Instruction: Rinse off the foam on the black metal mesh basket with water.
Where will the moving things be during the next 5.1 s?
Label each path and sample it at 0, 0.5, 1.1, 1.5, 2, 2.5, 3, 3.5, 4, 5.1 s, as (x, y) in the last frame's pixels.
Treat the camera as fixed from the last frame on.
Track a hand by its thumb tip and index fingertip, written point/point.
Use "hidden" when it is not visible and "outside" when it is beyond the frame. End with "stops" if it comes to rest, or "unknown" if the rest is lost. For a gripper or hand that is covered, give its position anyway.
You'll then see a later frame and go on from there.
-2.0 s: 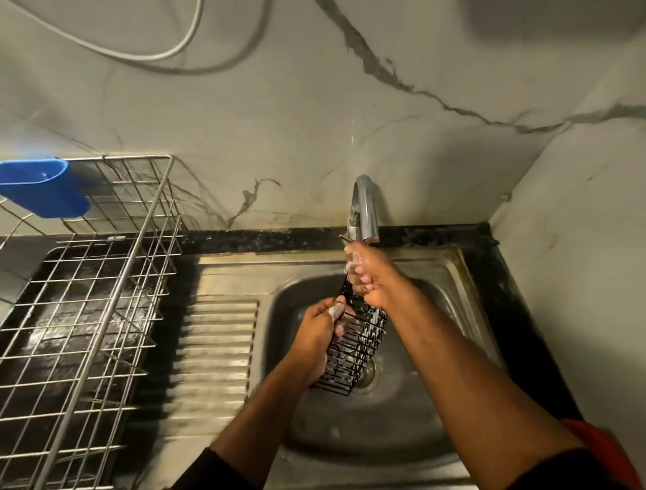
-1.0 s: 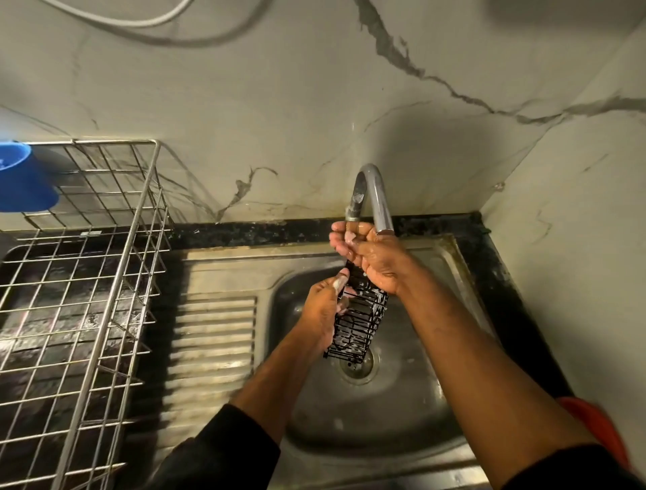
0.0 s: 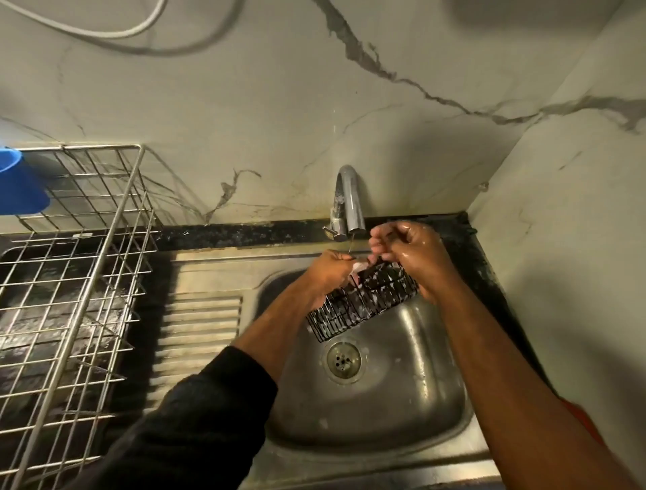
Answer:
black metal mesh basket: (362, 300) (369, 301) (372, 306) (369, 302) (364, 301) (355, 316) (343, 312) (348, 310) (353, 314) (359, 318)
left hand: (369, 258)/(373, 262) (377, 228)/(363, 244) (369, 232)/(369, 248) (356, 243)/(350, 222) (322, 257)/(324, 260) (316, 282)/(321, 287) (313, 300)/(315, 305) (315, 300)/(319, 306) (323, 306)/(327, 310) (333, 313)/(338, 313)
right hand: (385, 233)/(376, 234) (374, 266)/(379, 287) (372, 265)/(379, 291) (373, 257)/(378, 284) (387, 260)/(373, 272) (386, 270)/(367, 276) (375, 269)/(355, 274) (381, 269)/(361, 272) (377, 266)/(359, 270) (379, 261)/(364, 262)

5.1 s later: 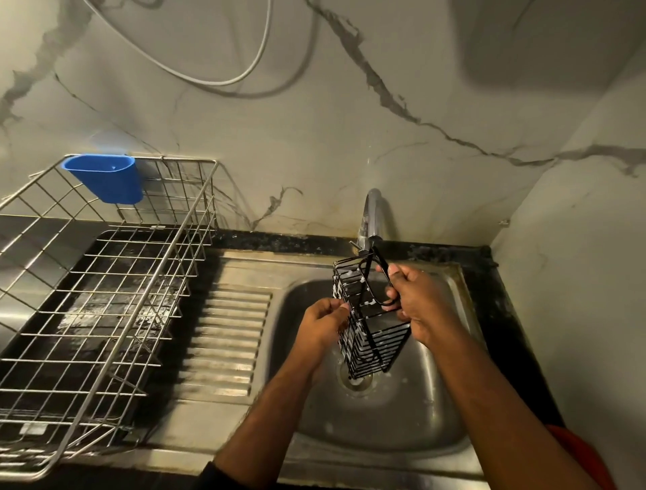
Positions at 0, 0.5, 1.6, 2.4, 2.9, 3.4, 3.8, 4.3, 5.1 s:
black metal mesh basket: (369, 314) (377, 319) (386, 311) (381, 308) (372, 300) (366, 298) (361, 287) (354, 290) (361, 302)
left hand: (347, 307)/(352, 308) (352, 306)/(356, 310) (364, 300)/(370, 282) (358, 268)/(372, 268) (360, 258)/(373, 263) (351, 267)/(361, 271) (314, 283)/(315, 284) (314, 281)/(321, 295) (333, 285)/(342, 316)
right hand: (392, 266)/(379, 267) (395, 267)/(386, 262) (410, 270)/(403, 260) (405, 280)/(395, 270) (388, 287)/(385, 275) (383, 283)/(374, 275) (377, 281)/(370, 277) (374, 281)/(366, 275) (389, 276)/(378, 266)

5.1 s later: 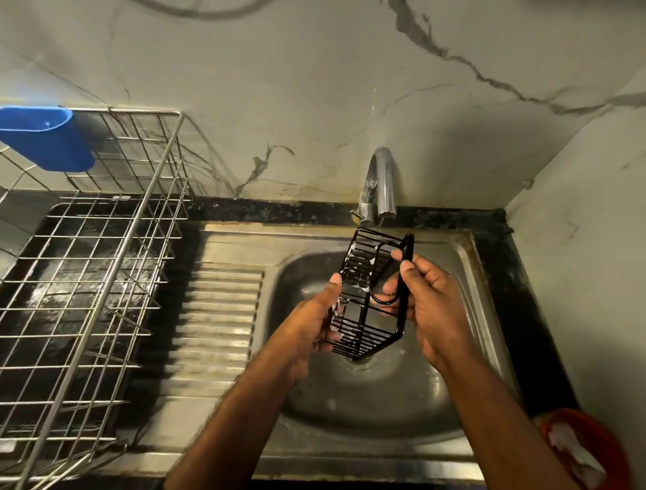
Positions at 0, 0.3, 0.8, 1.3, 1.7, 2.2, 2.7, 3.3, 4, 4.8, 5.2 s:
black metal mesh basket: (371, 293) (375, 298) (378, 285) (382, 282) (384, 284) (389, 283) (387, 285) (377, 296) (365, 294) (367, 322) (366, 314)
left hand: (338, 275)/(348, 308) (342, 274)/(349, 312) (345, 275)/(355, 308) (348, 276)/(358, 308) (352, 277)/(361, 311) (359, 281)/(370, 317) (351, 278)/(360, 316) (342, 284)/(356, 323) (369, 305)/(357, 318) (390, 310)/(357, 310) (388, 335)/(359, 301)
right hand: (405, 262)/(391, 249) (408, 258)/(392, 251) (410, 251)/(395, 242) (415, 252)/(400, 241) (417, 252)/(400, 242) (423, 254)/(408, 239) (422, 255)/(407, 241) (413, 258)/(394, 251) (413, 260)/(405, 260) (373, 221)/(370, 218) (376, 226)/(368, 235)

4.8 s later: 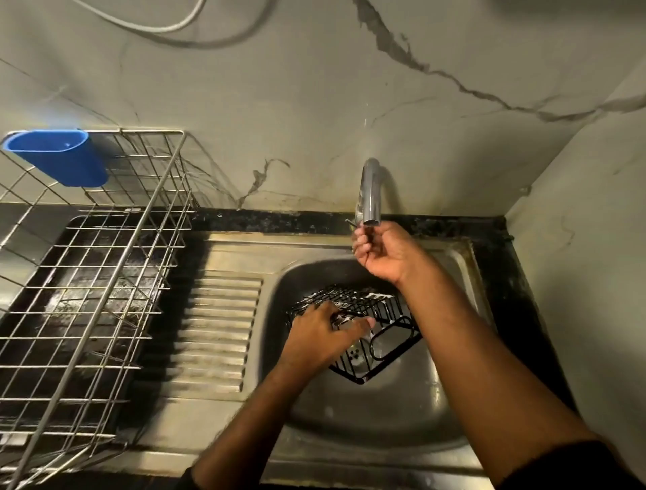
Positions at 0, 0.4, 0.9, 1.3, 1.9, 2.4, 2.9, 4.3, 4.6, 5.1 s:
black metal mesh basket: (355, 328) (355, 320) (359, 322) (343, 322) (350, 327) (348, 327) (376, 321) (341, 294) (345, 288) (375, 296)
left hand: (375, 316)/(347, 317) (375, 342)/(349, 308) (374, 319)/(352, 309) (362, 313)/(338, 306) (365, 319)/(344, 317) (364, 319)/(339, 317) (380, 377)/(359, 337) (318, 361)/(326, 340) (314, 360)/(319, 331) (341, 274)/(335, 262)
right hand: (363, 230)/(358, 227) (365, 234)/(356, 243) (381, 230)/(371, 246) (353, 225)/(355, 222) (372, 229)/(356, 243) (359, 226)/(353, 230) (388, 241)/(377, 240) (390, 226)/(375, 243) (375, 235)/(372, 253) (399, 245)/(391, 270)

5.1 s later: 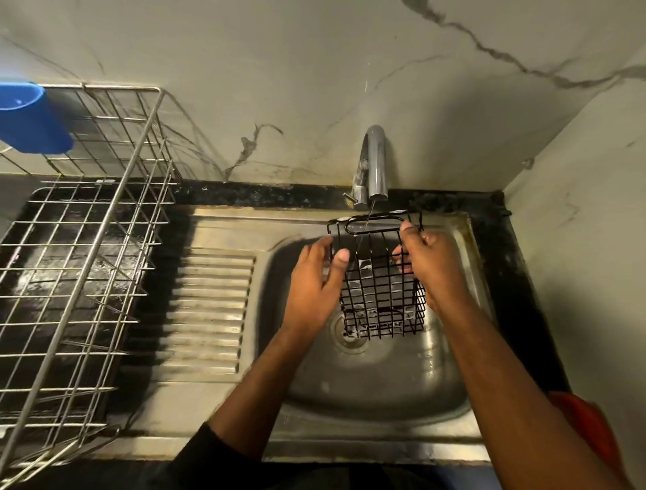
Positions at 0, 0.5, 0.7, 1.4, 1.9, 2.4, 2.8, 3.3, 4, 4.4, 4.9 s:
black metal mesh basket: (378, 275) (393, 263) (389, 259) (389, 249) (403, 251) (400, 257) (396, 267) (395, 256) (377, 252) (361, 252) (362, 256)
left hand: (343, 252)/(335, 239) (353, 239)/(355, 234) (352, 234)/(355, 226) (366, 228)/(369, 223) (374, 235)/(379, 230) (373, 236)/(355, 227) (348, 236)/(350, 220) (354, 233)/(358, 220) (342, 226)/(351, 228) (335, 225)/(338, 246) (348, 232)/(349, 249)
right hand: (405, 220)/(395, 247) (416, 215)/(404, 238) (412, 214)/(402, 237) (414, 209)/(399, 226) (435, 218)/(417, 240) (437, 227)/(418, 253) (438, 230)/(424, 262) (427, 229)/(417, 259) (411, 226)/(400, 255) (387, 230)/(382, 260) (386, 226)/(377, 253)

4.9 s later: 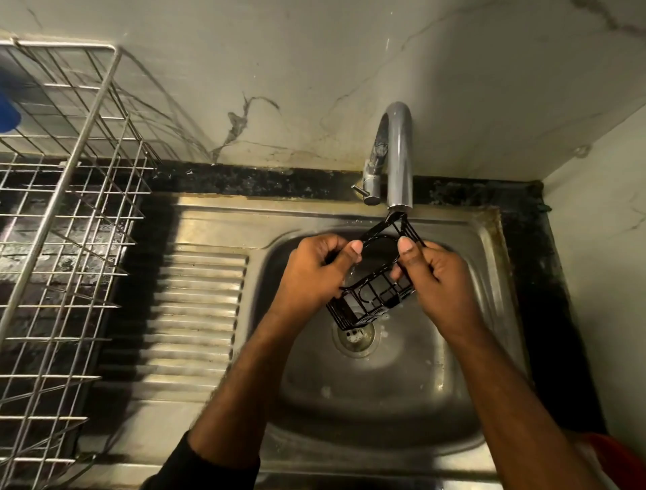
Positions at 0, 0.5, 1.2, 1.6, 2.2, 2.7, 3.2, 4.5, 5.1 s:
black metal mesh basket: (373, 273) (356, 271) (334, 271) (357, 271) (379, 277) (354, 282) (352, 281) (329, 274) (338, 279)
left hand: (358, 241)/(357, 262) (339, 250)/(357, 271) (302, 248)/(326, 262) (328, 257)/(350, 275) (322, 238)/(340, 256) (281, 265)/(293, 294) (267, 277)/(276, 310) (248, 276)/(262, 309) (256, 276)/(270, 313)
right hand: (406, 238)/(392, 268) (352, 256)/(351, 222) (383, 205)/(376, 193) (391, 193)/(379, 196) (430, 201)/(411, 213) (377, 195)/(360, 200) (390, 206)/(381, 208) (372, 223)/(386, 191) (355, 218)/(369, 183)

